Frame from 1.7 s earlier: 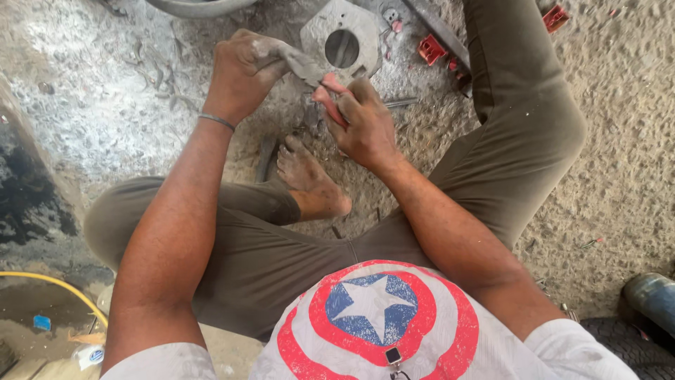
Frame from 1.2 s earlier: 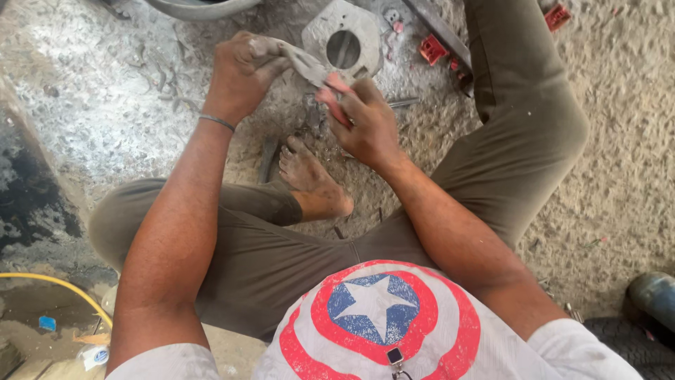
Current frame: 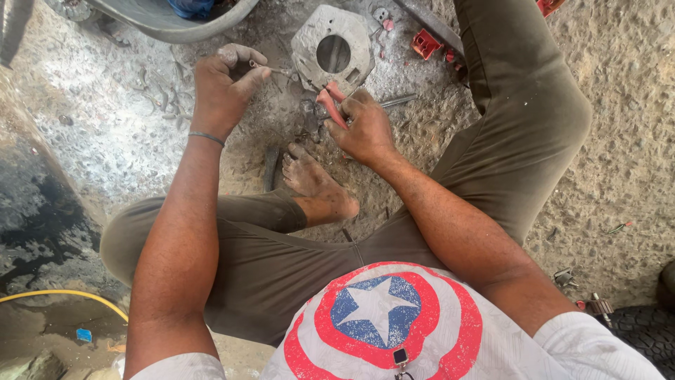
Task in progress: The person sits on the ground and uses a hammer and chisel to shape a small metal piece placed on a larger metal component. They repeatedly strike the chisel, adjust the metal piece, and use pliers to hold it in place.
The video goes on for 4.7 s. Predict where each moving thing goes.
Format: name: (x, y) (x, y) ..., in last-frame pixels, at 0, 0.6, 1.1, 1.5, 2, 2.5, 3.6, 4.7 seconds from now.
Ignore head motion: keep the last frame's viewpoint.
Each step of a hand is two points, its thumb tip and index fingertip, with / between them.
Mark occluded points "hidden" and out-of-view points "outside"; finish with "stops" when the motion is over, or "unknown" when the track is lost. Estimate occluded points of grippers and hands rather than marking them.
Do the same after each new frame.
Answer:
red-handled pliers: (326, 93) (326, 91) (326, 91) (326, 91) (326, 92) (318, 94) (314, 145) (318, 111)
small thin metal stem: (270, 69) (255, 70) (256, 73) (253, 74) (248, 80) (264, 71) (267, 73) (263, 76)
left hand: (267, 72)/(262, 66) (250, 70)/(249, 73) (257, 80)/(253, 78) (255, 83)/(250, 83) (251, 79)/(243, 78) (262, 74)/(259, 74) (271, 78)/(263, 81) (268, 80)/(258, 81)
right hand: (331, 127)/(345, 118) (330, 126)/(344, 116) (332, 126)/(344, 115) (331, 127)/(344, 118) (329, 127)/(343, 117) (328, 127)/(338, 118) (321, 153)/(336, 156) (333, 141)/(339, 136)

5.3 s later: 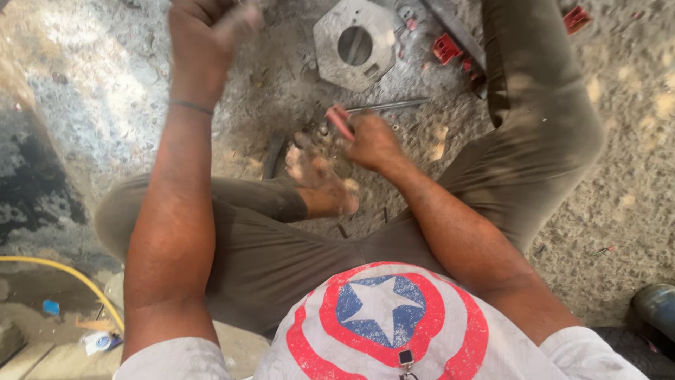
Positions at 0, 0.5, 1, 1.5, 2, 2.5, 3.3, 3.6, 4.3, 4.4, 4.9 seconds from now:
red-handled pliers: (334, 114) (334, 119) (333, 120) (337, 119) (335, 105) (334, 92) (329, 96) (333, 95) (328, 98) (331, 99) (327, 88)
small bent metal stem: hidden hidden hidden hidden (267, 70) (281, 58) (258, 43) (266, 41) (281, 55) (286, 44) (339, 18)
left hand: (241, 28)/(238, 36) (137, 26)/(138, 31) (184, 47)/(182, 44) (229, 55)/(221, 52) (260, 74)/(265, 55) (280, 62)/(277, 53) (268, 51)/(265, 31) (273, 51)/(265, 30) (284, 50)/(274, 41) (287, 52)/(281, 42) (335, 98)/(332, 95)
right hand: (342, 149)/(352, 140) (342, 152)/(356, 142) (343, 155)/(353, 141) (345, 148)/(353, 140) (344, 131)/(349, 117) (327, 129)/(338, 127) (328, 133)/(334, 116) (334, 131)/(339, 116) (333, 131)/(340, 118) (333, 130)/(341, 121) (337, 133)/(346, 120)

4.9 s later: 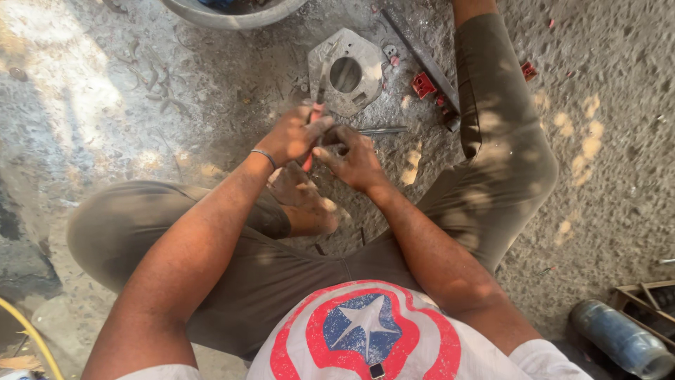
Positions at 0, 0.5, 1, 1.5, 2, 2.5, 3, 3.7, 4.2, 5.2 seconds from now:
red-handled pliers: (317, 111) (283, 94) (283, 87) (287, 95) (258, 100) stops
steel ball-peen hammer: (369, 131) (345, 134) (334, 143) (333, 149) (333, 149) (332, 146) (337, 103) (345, 83) (345, 86) (334, 99)
small bent metal stem: (331, 49) (319, 63) (323, 63) (333, 75) (344, 69) (326, 78) (323, 77) (330, 79) (331, 77) (323, 77)
left hand: (323, 121)/(319, 117) (283, 103)/(283, 98) (284, 94)/(279, 94) (291, 101)/(280, 94) (331, 70)/(325, 62) (317, 82)/(311, 75) (317, 80)/(314, 75) (320, 79)/(317, 74) (318, 74)/(315, 72) (313, 72)/(313, 67)
right hand: (322, 153)/(330, 142) (346, 148)/(350, 126) (337, 138)/(341, 135) (330, 75)/(333, 74) (348, 79)/(358, 79) (347, 154)/(343, 142) (353, 121)/(353, 131) (364, 98)/(358, 106) (359, 95)/(355, 108) (350, 103)/(350, 116)

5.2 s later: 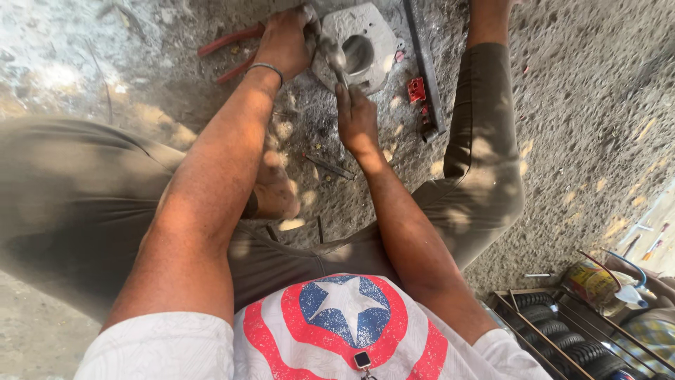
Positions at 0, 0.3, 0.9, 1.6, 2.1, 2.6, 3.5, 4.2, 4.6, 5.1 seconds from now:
steel ball-peen hammer: (342, 79) (364, 71) (372, 74) (362, 78) (363, 73) (374, 72) (350, 78) (375, 70) (378, 70) (368, 72)
left hand: (309, 35)/(312, 30) (312, 38)/(314, 32) (306, 33)/(311, 28) (314, 48)/(314, 41) (315, 50)/(312, 47) (317, 52)/(310, 47) (312, 46)/(315, 35) (318, 47)/(311, 46) stops
right hand: (345, 85)/(339, 98) (362, 81)/(354, 98) (365, 87)/(357, 106) (359, 84)/(353, 108) (359, 83)/(352, 99) (365, 83)/(358, 93) (348, 85)/(343, 107) (366, 81)/(360, 101) (366, 80)/(357, 100) (359, 82)/(352, 100)

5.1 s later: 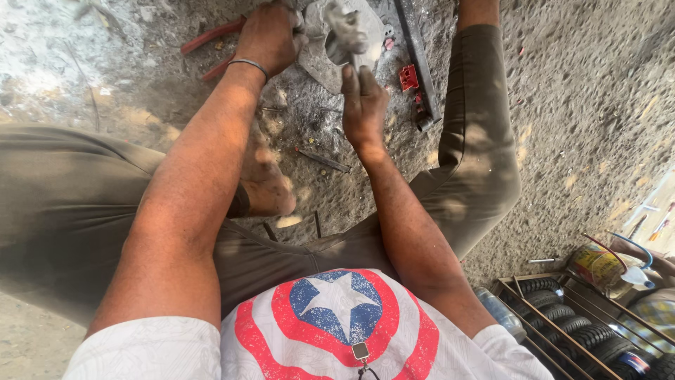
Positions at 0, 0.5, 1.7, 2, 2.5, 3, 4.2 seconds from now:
steel ball-peen hammer: (355, 61) (364, 54) (325, 105) stops
small bent metal stem: (313, 38) (312, 36) (354, 55) (348, 53) (347, 63) (354, 55) (335, 50)
left hand: (302, 38)/(294, 36) (302, 37)/(289, 34) (353, 68)/(345, 56) (327, 48)/(322, 36) (312, 42)/(295, 19) (294, 53)/(282, 33) (325, 62)/(330, 46)
right hand: (348, 72)/(342, 91) (356, 69)/(348, 88) (360, 58)/(362, 59) (356, 57)/(361, 55) (343, 64)/(348, 65) (348, 62)/(355, 65) (329, 63)/(339, 61)

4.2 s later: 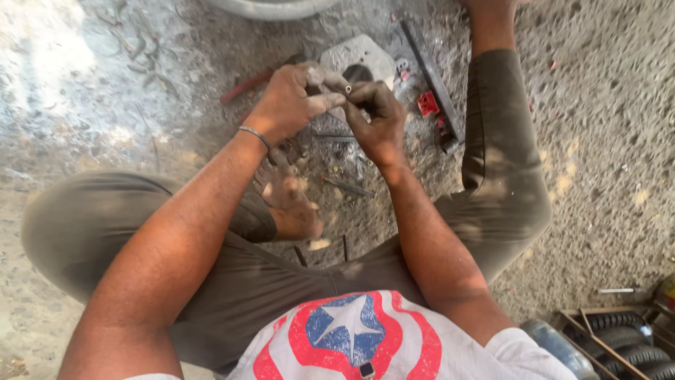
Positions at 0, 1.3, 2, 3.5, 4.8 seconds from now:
small bent metal stem: (348, 90) (359, 102) (361, 102) (367, 86) (331, 87)
left hand: (338, 101)/(342, 86) (315, 81)/(304, 60) (316, 95)/(306, 77) (315, 104)/(308, 91) (327, 94)/(330, 83)
right hand: (344, 101)/(353, 98) (359, 102)/(365, 101) (360, 100)/(367, 99) (366, 97)/(369, 98) (324, 145)/(330, 139)

